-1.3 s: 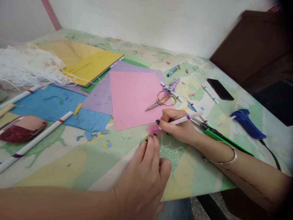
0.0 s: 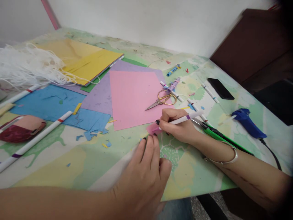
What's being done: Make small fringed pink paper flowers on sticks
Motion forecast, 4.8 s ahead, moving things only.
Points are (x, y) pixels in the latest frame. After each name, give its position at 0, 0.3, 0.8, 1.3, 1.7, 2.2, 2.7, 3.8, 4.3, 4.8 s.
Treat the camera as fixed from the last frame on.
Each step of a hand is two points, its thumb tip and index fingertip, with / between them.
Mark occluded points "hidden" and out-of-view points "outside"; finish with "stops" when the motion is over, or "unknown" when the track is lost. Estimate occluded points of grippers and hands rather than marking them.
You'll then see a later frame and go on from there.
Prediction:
white marker with purple band: (181, 119) (181, 119) (182, 117) (182, 119) (184, 113) (184, 116) stops
right hand: (158, 122)/(171, 127) (159, 123)/(173, 127) (159, 120)/(173, 124) (160, 122)/(173, 125) (162, 112)/(173, 118) (163, 119)/(172, 117) (163, 117)/(176, 122) (162, 118)/(176, 123) (162, 119)/(175, 124) (164, 119)/(177, 123)

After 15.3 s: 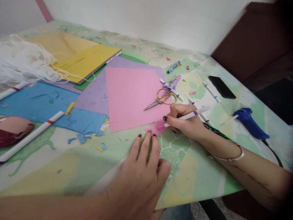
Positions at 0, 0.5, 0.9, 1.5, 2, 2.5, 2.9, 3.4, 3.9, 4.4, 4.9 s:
white marker with purple band: (188, 116) (187, 116) (186, 116) (188, 116) (187, 110) (184, 111) (196, 131) (202, 163) (193, 164) (189, 164) (186, 159)
small marker cap: hidden hidden hidden hidden hidden hidden hidden (154, 158) (157, 161) (159, 159) (159, 150)
left hand: (167, 204)/(158, 164) (167, 205)/(159, 165) (167, 204)/(159, 165) (168, 202)/(159, 165) (177, 218)/(162, 166) (197, 201)/(166, 168) (151, 157)/(152, 170) (154, 157)/(160, 159) (155, 159)/(162, 162) (152, 162)/(159, 160) (152, 151)/(155, 147)
right hand: (166, 119)/(179, 123) (164, 117)/(177, 123) (164, 117)/(176, 124) (166, 119)/(180, 123) (167, 105)/(177, 112) (168, 107)/(166, 109) (182, 129)/(176, 123) (192, 166)/(193, 164) (180, 171)/(182, 168) (176, 170)/(182, 171) (179, 165)/(177, 160)

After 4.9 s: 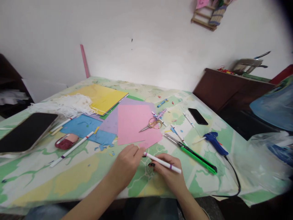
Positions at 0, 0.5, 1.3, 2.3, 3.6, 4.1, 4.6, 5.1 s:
white marker with purple band: (161, 162) (115, 123) (117, 126) stops
purple patterned paper roll: (161, 114) (161, 114) (161, 114) (164, 102) (164, 102) (164, 100) (164, 101) (156, 99)
green utility knife: (191, 153) (186, 149) hidden (173, 127) stops
left hand: (140, 153)/(143, 153) (110, 126)/(107, 127) (143, 144)/(140, 141) (146, 145)/(142, 143) stops
right hand: (154, 162)/(154, 160) (191, 153)/(191, 150) (171, 115)/(167, 115) (163, 98)/(163, 97) (165, 96)/(166, 92) (164, 92)/(166, 94) (167, 91)/(167, 94) (169, 90)/(168, 92)

